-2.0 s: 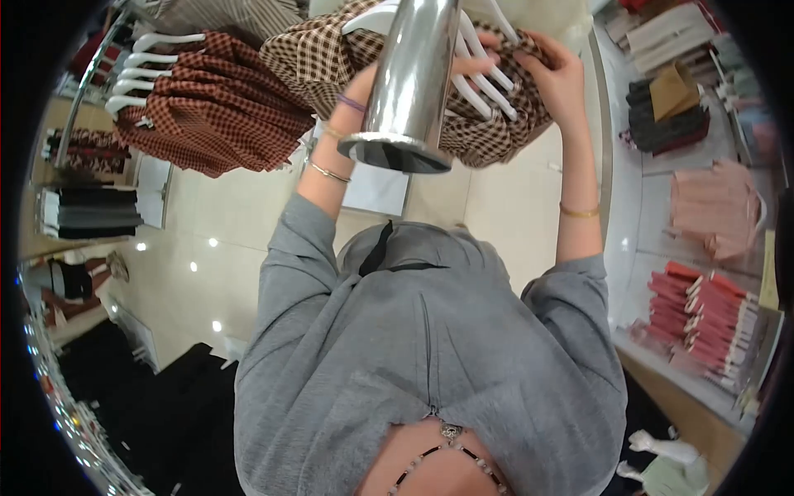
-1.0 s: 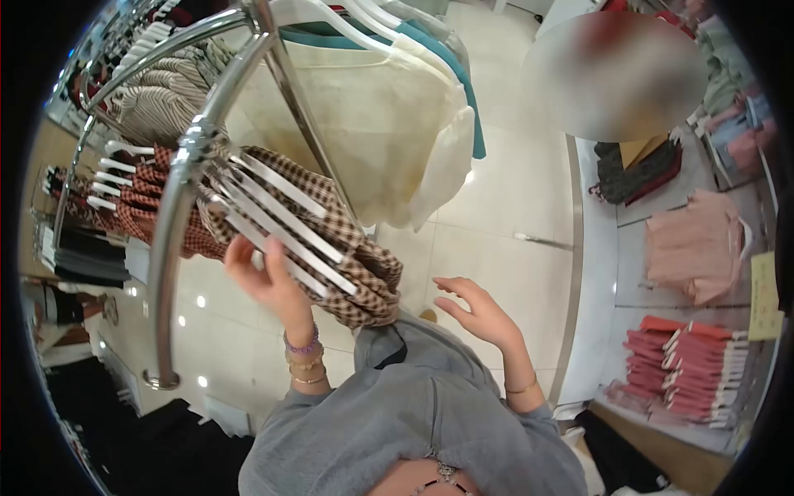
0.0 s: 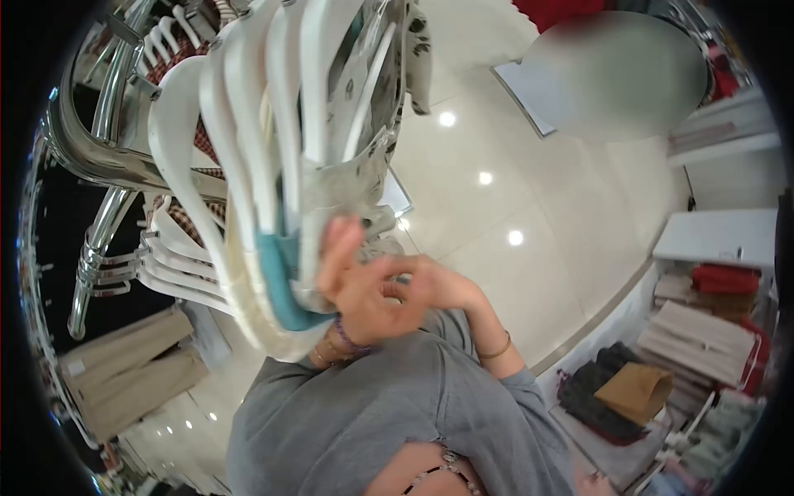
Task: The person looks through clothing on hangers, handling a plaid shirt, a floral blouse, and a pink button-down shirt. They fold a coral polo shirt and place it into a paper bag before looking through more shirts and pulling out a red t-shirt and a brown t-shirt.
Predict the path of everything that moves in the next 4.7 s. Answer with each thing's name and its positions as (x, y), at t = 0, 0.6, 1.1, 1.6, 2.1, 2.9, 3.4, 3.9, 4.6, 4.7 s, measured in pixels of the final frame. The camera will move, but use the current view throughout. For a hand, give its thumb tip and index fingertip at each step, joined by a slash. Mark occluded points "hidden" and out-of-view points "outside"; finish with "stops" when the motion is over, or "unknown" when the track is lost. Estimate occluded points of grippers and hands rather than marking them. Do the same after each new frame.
pale blouse with black flowers: (366, 161) (446, 132) (546, 151) (568, 138) (554, 79) (541, 191) (541, 183) (510, 199) (550, 169) (555, 164)
floral blouse with teal collar: (310, 236) (310, 236) (310, 236) (481, 149) (528, 159) (482, 289) (494, 223) (474, 192) (509, 179) (503, 187)
teal top: (283, 273) (283, 273) (283, 273) (283, 273) (283, 273) (436, 263) (438, 237) (434, 207) (462, 207) (456, 227)
cream blouse with bow: (248, 267) (248, 267) (248, 267) (248, 267) (248, 267) (353, 255) (363, 237) (363, 237) (350, 274) (370, 296)
cream blouse: (242, 298) (242, 298) (242, 298) (242, 298) (242, 298) (253, 322) (258, 332) (342, 342) hidden hidden
left hand: (420, 269)/(381, 258) (416, 219)/(385, 225) (610, 215)/(612, 198) (568, 195)/(557, 174) (598, 187)/(594, 161) (457, 281)/(415, 262) (252, 362)/(236, 359) (368, 348)/(315, 413) (315, 339)/(276, 339) (367, 332)/(337, 330)
right hand: (388, 282)/(376, 271) (512, 187)/(496, 190) (602, 178)/(588, 171) (618, 150)/(615, 165) (604, 123)/(568, 108) (545, 233)/(552, 186) (487, 232)/(520, 187) (473, 249)/(504, 208) (529, 224)/(543, 193) (533, 227)/(544, 198)

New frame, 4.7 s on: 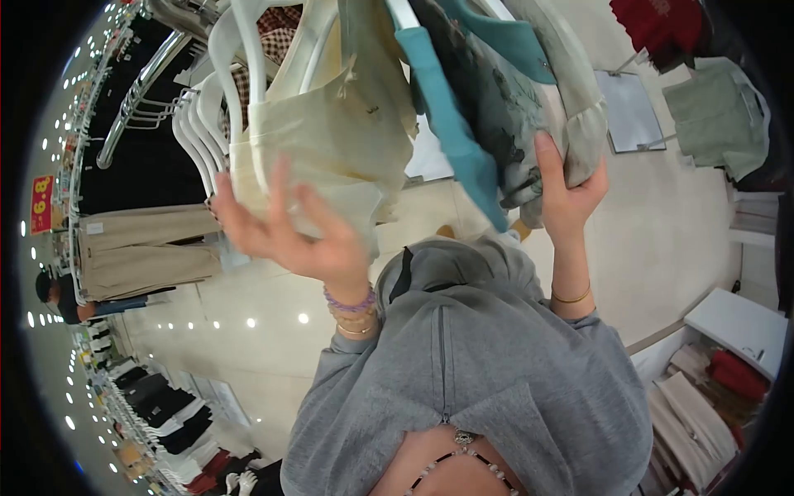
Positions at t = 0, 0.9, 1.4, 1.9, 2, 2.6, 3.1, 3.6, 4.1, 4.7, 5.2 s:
pale blouse with black flowers: (577, 93) (585, 126) (461, 127) (417, 117) (413, 117) (465, 132) (460, 150) (584, 195) (558, 169) (645, 126) (676, 121)
floral blouse with teal collar: (509, 93) outside stops
teal top: (449, 118) (335, 130) (318, 89) (333, 82) stops
cream blouse with bow: (329, 136) (236, 142) (277, 137) stops
left hand: (318, 179)/(281, 149) (274, 163)/(256, 142) (376, 211)/(360, 178) (287, 188)/(308, 183) (281, 193)/(308, 194) (470, 192)/(418, 151) (492, 262)/(459, 244) (601, 267)/(558, 233) (569, 353)/(553, 325) (681, 252)/(669, 240) (713, 228)/(700, 211)
right hand: (535, 140)/(555, 118) (662, 163)/(653, 143) (404, 248)/(384, 196) (397, 258)/(368, 215) (402, 255)/(374, 210) (447, 193)/(425, 173) (531, 121)/(503, 101) (593, 174)/(575, 210) (596, 261)/(567, 272) (678, 201)/(677, 227) (693, 200)/(692, 204)

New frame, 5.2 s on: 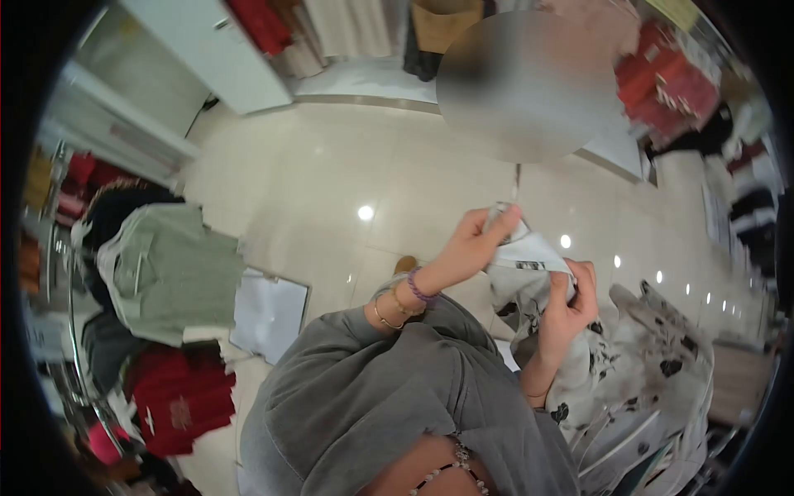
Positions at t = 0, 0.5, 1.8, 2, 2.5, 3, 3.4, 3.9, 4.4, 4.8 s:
pale blouse with black flowers: (608, 360) (639, 390) (612, 446) (605, 452) (606, 452) (638, 454) (651, 448) (654, 442) (643, 445) (638, 441)
left hand: (523, 219)/(518, 244) (616, 236)/(605, 247) (616, 427)/(633, 422) (618, 435)/(645, 426) (633, 432)/(657, 431) (674, 415)/(682, 420) (677, 406)/(686, 414) (675, 400)/(684, 411) (670, 400)/(678, 411) (655, 394)/(666, 414)
right hand: (555, 269)/(558, 265) (640, 341)/(648, 333) (561, 441)/(581, 451) (552, 447)/(577, 456) outside outside outside outside/(610, 494) (601, 489)/(606, 485) (600, 491)/(598, 490)

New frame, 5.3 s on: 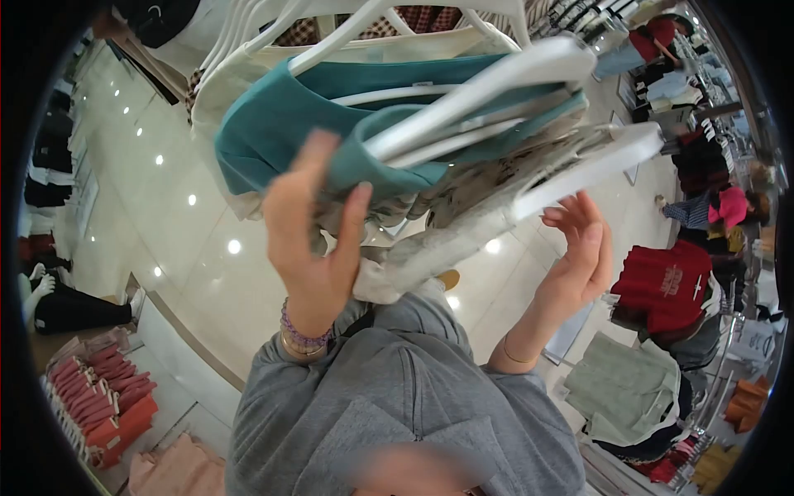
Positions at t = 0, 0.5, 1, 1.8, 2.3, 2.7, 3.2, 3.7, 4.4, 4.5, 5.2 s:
pale blouse with black flowers: (465, 229) (561, 337) (530, 324) (533, 315) (536, 308) (519, 319) (483, 328) (488, 312) (529, 235) (451, 221) hidden
floral blouse with teal collar: (422, 167) (457, 201) (448, 172) (461, 184) (465, 177) (479, 224) (436, 225) (435, 219) (445, 132) (426, 160) hidden
teal top: (304, 118) (304, 118) (305, 99) (304, 94) (341, 53) (363, 123) (373, 161) (359, 168) (420, 114) (372, 157) hidden
cream blouse with bow: (242, 87) (242, 87) (242, 87) (242, 87) (242, 87) (242, 87) (366, 81) (365, 87) (384, 114) (346, 121) hidden
left hand: (373, 201)/(346, 157) (465, 324)/(484, 266) (401, 144)/(395, 91) (427, 56)/(417, 72) (326, 122)/(297, 56) (342, 218)/(369, 141) (360, 33)/(366, 32) (258, 93)/(263, 49) (369, 196)/(382, 131) (425, 308)/(449, 286) outside
right hand: (594, 227)/(583, 189) (557, 242)/(561, 178) (524, 196)/(523, 194) (528, 221)/(516, 193) (526, 214)/(523, 186) (503, 200)/(509, 187) (509, 195)/(515, 188) (520, 187)/(522, 162) (483, 173)/(540, 132) (454, 178)/(509, 131) outside

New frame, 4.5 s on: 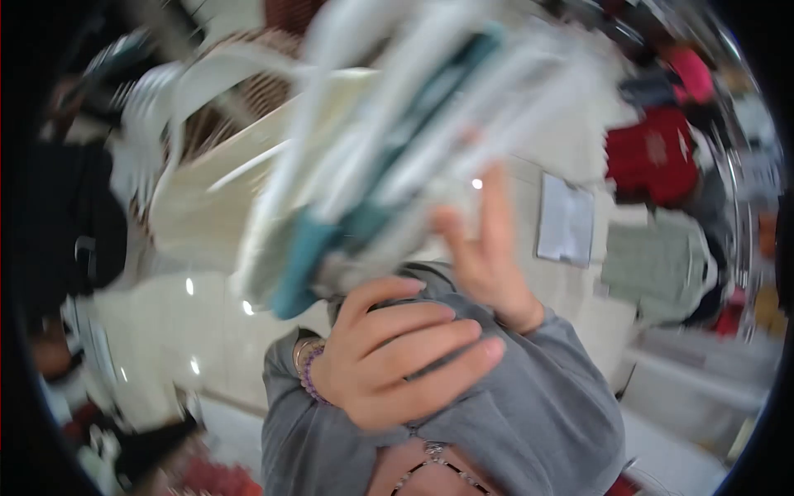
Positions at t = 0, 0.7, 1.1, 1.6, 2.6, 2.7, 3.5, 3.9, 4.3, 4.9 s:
pale blouse with black flowers: (434, 211) hidden hidden hidden hidden hidden hidden outside stops
teal top: (341, 223) hidden hidden hidden hidden hidden hidden (317, 302) stops
cream blouse with bow: (298, 198) hidden hidden hidden hidden hidden hidden hidden hidden (253, 350)
left hand: (456, 343)/(467, 327) (575, 462)/(575, 465) (548, 495)/(544, 495) outside outside outside outside outside outside outside
right hand: (425, 211)/(455, 138) (562, 456)/(562, 451) (543, 485)/(541, 482) outside outside outside unknown

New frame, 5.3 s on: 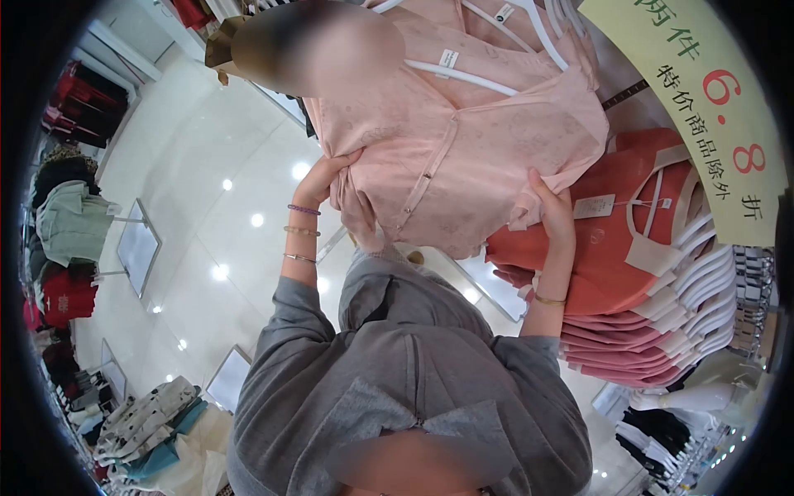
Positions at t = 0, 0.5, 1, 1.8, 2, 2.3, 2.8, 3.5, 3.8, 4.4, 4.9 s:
pink button-down shirt: (453, 143) (445, 135) (458, 178) (424, 82) stops
coral polo shirt: (602, 223) (602, 223) (602, 223) (592, 229) (618, 288) (626, 277) (616, 292) (623, 299) (613, 265) (557, 394) (534, 414)
bunch of rose polo shirts: (639, 329) (639, 329) (639, 329) (638, 347) (645, 356) (632, 358) stops
left hand: (360, 147)/(362, 142) (404, 210)/(405, 204) (363, 186)/(361, 181) (596, 334)/(604, 284) (610, 371)/(624, 332) (602, 359)/(610, 320) (575, 342)/(581, 309) (636, 368)/(654, 329) (559, 358)/(574, 329) (527, 324)/(540, 300) (594, 370)/(616, 340)
right hand: (534, 170)/(532, 163) (473, 216)/(477, 202) (519, 233)/(521, 226) (656, 374)/(673, 365) (667, 404)/(676, 400) (682, 381)/(690, 372) (686, 375)/(693, 365) (697, 331)/(709, 309) (692, 234)/(715, 223) (655, 411)/(668, 384) (631, 466)/(644, 433)

